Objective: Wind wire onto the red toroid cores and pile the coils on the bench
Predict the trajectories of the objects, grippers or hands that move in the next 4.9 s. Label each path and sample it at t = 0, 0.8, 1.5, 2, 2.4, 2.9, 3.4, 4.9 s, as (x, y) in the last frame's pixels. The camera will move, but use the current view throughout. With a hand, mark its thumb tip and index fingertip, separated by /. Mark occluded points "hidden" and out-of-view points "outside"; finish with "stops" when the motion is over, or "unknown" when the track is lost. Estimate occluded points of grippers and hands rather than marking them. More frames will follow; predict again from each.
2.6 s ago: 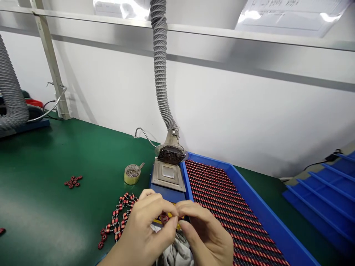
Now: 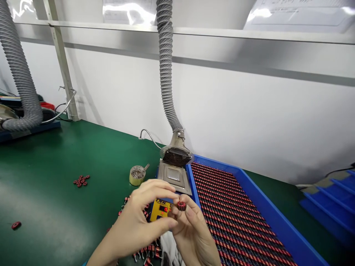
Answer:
red wire-wound toroid coil: (181, 206) (181, 210) (173, 212) (175, 212) (173, 215) (176, 213) (177, 216) (159, 207)
left hand: (171, 215)/(181, 203) (176, 216)/(182, 212) (173, 200)/(175, 211) (170, 204)/(171, 199) (175, 205)/(173, 213) (152, 188)/(164, 198) (172, 203)/(177, 220) (165, 212)/(161, 208)
right hand: (186, 206)/(183, 199) (186, 207)/(180, 200) (176, 211)/(179, 209) (178, 212)/(182, 213) (175, 216)/(180, 215) (176, 213)/(181, 212) (178, 218)/(182, 211) (189, 207)/(185, 210)

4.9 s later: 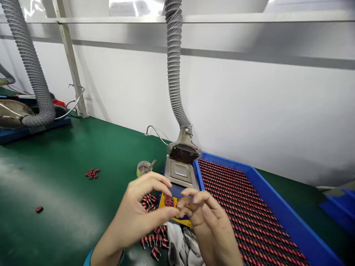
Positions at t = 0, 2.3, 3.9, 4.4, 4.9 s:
red wire-wound toroid coil: (169, 201) (209, 225) (198, 215) (198, 217) (204, 218)
left hand: (175, 206)/(171, 202) (215, 229)/(204, 223) (216, 231)/(194, 215) (219, 236)/(198, 217) (205, 211)/(200, 213)
right hand: (200, 202)/(196, 205) (214, 223)/(199, 215) unknown

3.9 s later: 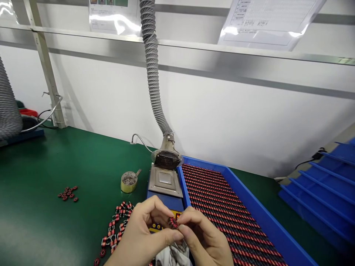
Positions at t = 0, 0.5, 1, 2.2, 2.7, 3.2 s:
red wire-wound toroid coil: (173, 223) (173, 225) (177, 225) (178, 225) (172, 222) (178, 234)
left hand: (189, 237)/(170, 224) (191, 241)/(174, 225) (178, 218)/(175, 221) (182, 228)/(182, 219) (178, 226)/(173, 221) (195, 246)/(181, 234)

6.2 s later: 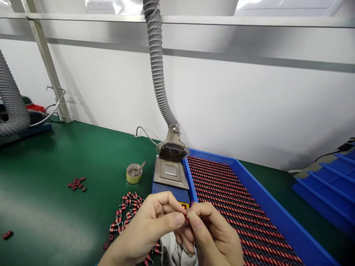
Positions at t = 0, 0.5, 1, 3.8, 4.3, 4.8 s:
red wire-wound toroid coil: (186, 219) (184, 217) (179, 218) (184, 213) (187, 222) (183, 222)
left hand: (188, 213)/(182, 218) (187, 215)/(190, 208) (184, 224)/(180, 217) (188, 211)/(190, 207) (195, 230)/(185, 226) (196, 226)/(188, 225)

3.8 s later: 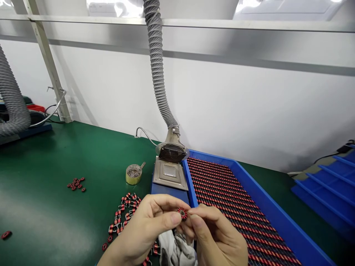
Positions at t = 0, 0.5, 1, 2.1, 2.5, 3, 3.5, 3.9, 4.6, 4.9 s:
red wire-wound toroid coil: (183, 214) (185, 223) (181, 223) (170, 223) (163, 218) (166, 223) (163, 218) (163, 218) (167, 229) (167, 228)
left hand: (186, 212)/(188, 208) (193, 231)/(183, 227) (194, 227)/(186, 226) (174, 213)/(182, 227) (167, 210)/(175, 224) (168, 210)/(176, 226) (165, 210)/(174, 221) (165, 212)/(174, 224) (168, 215)/(179, 234) (166, 210)/(174, 226)

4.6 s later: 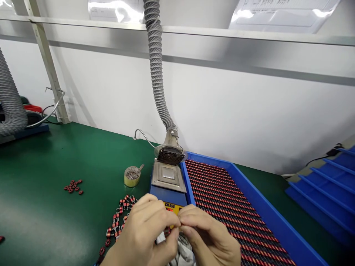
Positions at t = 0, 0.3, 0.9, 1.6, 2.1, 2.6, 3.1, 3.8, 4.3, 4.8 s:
red wire-wound toroid coil: (167, 231) (167, 229) (167, 226) (166, 223) (168, 223) (169, 224) (169, 218) (170, 211) (168, 216) (174, 212)
left hand: (168, 216)/(178, 235) (166, 211)/(174, 227) (168, 212)/(177, 227) (170, 214)/(177, 229) (172, 217)/(180, 230) (177, 224)/(181, 235) (177, 203)/(178, 211) (153, 195)/(155, 203) (169, 200)/(169, 211) (172, 217)/(174, 212)
right hand: (180, 224)/(175, 227) (188, 211)/(182, 231) (192, 213)/(183, 232) (190, 214)/(185, 228) (192, 212)/(188, 233) (192, 217)/(188, 228) (173, 210)/(175, 207) (174, 212)/(173, 205) (172, 217)/(172, 209) (179, 208)/(172, 203)

